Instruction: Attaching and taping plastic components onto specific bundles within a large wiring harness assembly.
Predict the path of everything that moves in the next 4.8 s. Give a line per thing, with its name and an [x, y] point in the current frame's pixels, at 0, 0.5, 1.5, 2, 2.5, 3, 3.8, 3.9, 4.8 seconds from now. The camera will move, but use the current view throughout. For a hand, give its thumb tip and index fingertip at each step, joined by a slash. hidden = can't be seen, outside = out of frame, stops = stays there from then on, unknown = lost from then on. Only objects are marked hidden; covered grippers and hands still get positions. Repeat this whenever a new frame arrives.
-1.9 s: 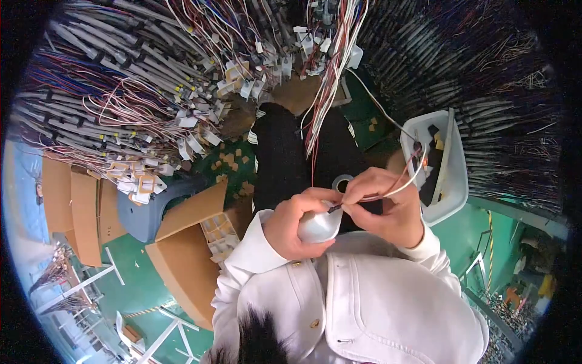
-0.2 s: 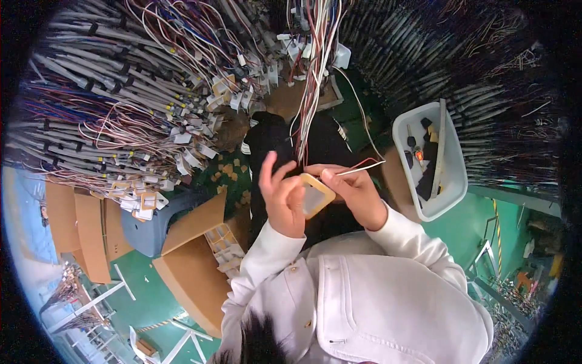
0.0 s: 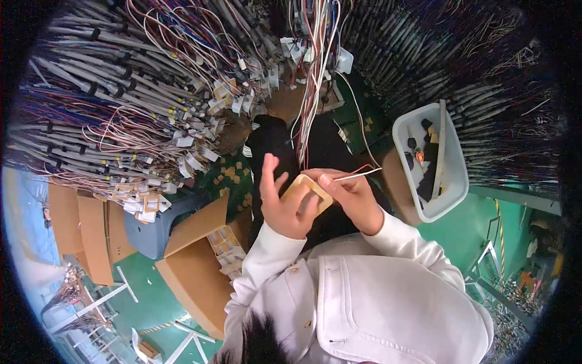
white plastic cover with tan rim: [306, 197] [310, 195] [360, 150] stops
red and white wire bundle: [357, 174] [354, 158] [350, 168] [343, 172] [350, 173] [351, 189] [333, 191] [328, 197] [324, 201]
left hand: [309, 194]/[305, 186] [308, 193]/[306, 187] [322, 202]/[336, 201] [280, 175]/[342, 165] [324, 198]/[340, 168] [332, 231]/[335, 170] [309, 211]/[331, 185] [308, 213]/[329, 187] [305, 221]/[324, 194]
right hand: [325, 178]/[309, 177] [310, 220]/[312, 171] [345, 178]/[338, 179] [340, 182]/[337, 185] [337, 185]/[337, 181] [338, 197]/[335, 190] [355, 172]/[362, 164] [348, 179]/[343, 166] [350, 194]/[346, 188]

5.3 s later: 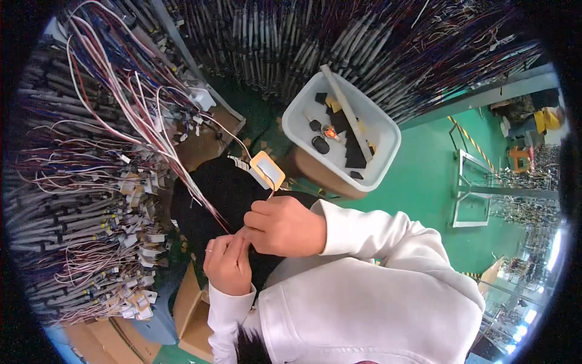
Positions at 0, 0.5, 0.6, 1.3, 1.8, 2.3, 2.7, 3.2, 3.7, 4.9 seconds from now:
red and white wire bundle: [270, 195] [251, 197] [242, 193] [220, 186] [222, 197] [228, 197] [234, 188] [243, 188] [240, 184] [252, 187]
black foam pad: [321, 97] [321, 97] [321, 97] [322, 104] [237, 223] [239, 227] [246, 205] [249, 208] [247, 192] [249, 208]
left hand: [245, 245]/[242, 232] [244, 231]/[254, 238] [237, 231]/[251, 235] [217, 221]/[231, 221] [223, 228]/[238, 224] [226, 230]/[240, 228] [235, 223]/[251, 223] [241, 219]/[255, 219] [243, 217]/[255, 212] [249, 225]/[264, 227]
right hand: [262, 243]/[259, 234] [286, 179]/[280, 172] [318, 124]/[313, 120] [323, 112]/[319, 103] [253, 221]/[247, 218] [251, 220]/[246, 223] [253, 214]/[254, 211] [264, 210]/[256, 197] [258, 187]/[252, 190] [266, 197]/[241, 203]

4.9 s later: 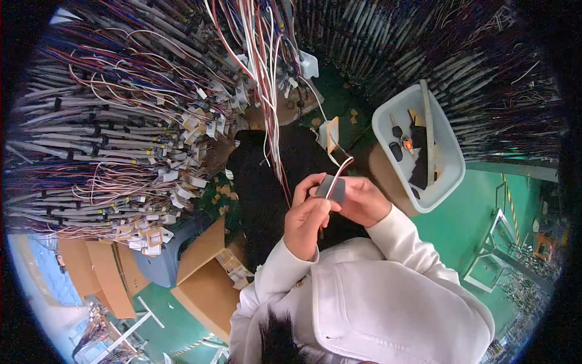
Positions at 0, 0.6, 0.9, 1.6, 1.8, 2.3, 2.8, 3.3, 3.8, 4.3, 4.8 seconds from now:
white plastic cover with tan rim: [329, 135] [329, 135] [323, 138] [305, 155] [310, 181] [297, 215] [294, 230] [293, 223] [293, 217] [303, 221] [298, 186]
red and white wire bundle: [340, 169] [351, 161] [372, 184] [314, 200] [309, 215] [336, 126] [347, 139] [358, 188] [348, 175] [344, 149] [314, 127]
black foam pad: [332, 188] [345, 188] [396, 243] [314, 242] [293, 244] [306, 196] [304, 208] [297, 210] [304, 196] [312, 182] [294, 161]
left hand: [323, 205]/[334, 211] [328, 212]/[328, 212] [301, 146]/[299, 132] [293, 141]/[312, 123] [305, 157]/[311, 128] [297, 199]/[299, 152] [300, 219]/[295, 150] [310, 225]/[289, 143] [312, 212]/[293, 144] [317, 212]/[300, 152] [295, 183]/[292, 155]
right hand: [353, 184]/[320, 181] [346, 192]/[338, 197] [409, 236]/[382, 252] [342, 236]/[339, 238] [341, 138]/[331, 152] [360, 66]/[349, 78] [321, 160]/[312, 168] [308, 193]/[308, 187] [310, 200]/[304, 187] [345, 156]/[314, 141] [333, 197]/[323, 207]

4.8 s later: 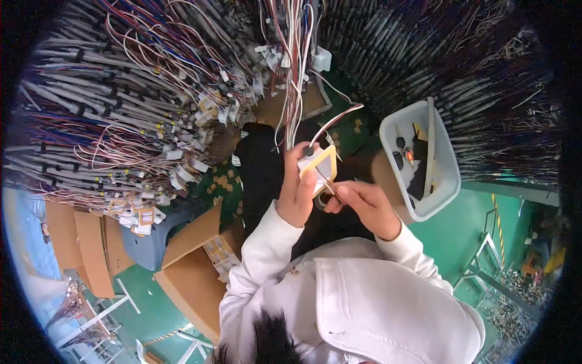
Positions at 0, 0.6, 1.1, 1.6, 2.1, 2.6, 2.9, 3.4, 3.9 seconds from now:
white plastic cover with tan rim: [318, 169] [304, 176] [282, 199] [296, 213] [311, 229] [309, 235] [305, 235] [310, 228] [300, 227]
red and white wire bundle: [332, 123] [321, 112] [311, 165] [332, 178] [350, 187] [352, 195] [353, 197] [362, 199] [356, 194]
black foam pad: [309, 151] [297, 164] hidden hidden hidden hidden hidden hidden hidden
gray tape roll: [323, 198] [329, 203] [334, 208] [336, 219] [322, 203] [333, 215] [335, 221] [339, 212] [330, 206]
left hand: [309, 172]/[307, 146] [277, 159]/[307, 156] [305, 205]/[300, 193] [321, 217]/[316, 212] [315, 233]/[293, 164] [313, 239]/[299, 160] [310, 237]/[303, 156] [318, 227]/[317, 192] [307, 226]/[308, 207]
right hand: [342, 190]/[329, 200] [325, 208]/[315, 204] [331, 226]/[325, 194] [330, 240]/[329, 202] [332, 219]/[316, 195] [336, 242]/[315, 213] [339, 248]/[317, 220] [341, 236]/[322, 220] [336, 232]/[316, 193]

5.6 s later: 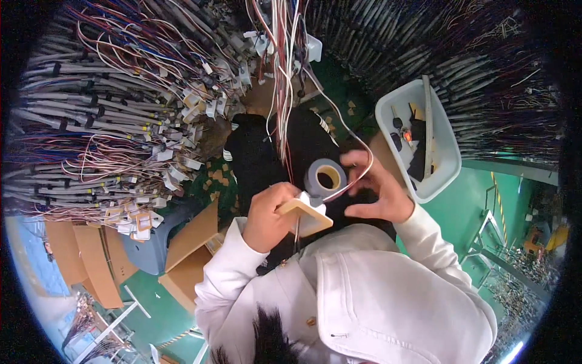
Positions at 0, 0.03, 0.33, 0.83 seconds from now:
gray tape roll: [326, 179] [329, 182] [336, 200] [339, 206]
right hand: [347, 220]/[340, 195] [344, 219]/[336, 183] [340, 230]/[317, 193] [342, 223]/[324, 209]

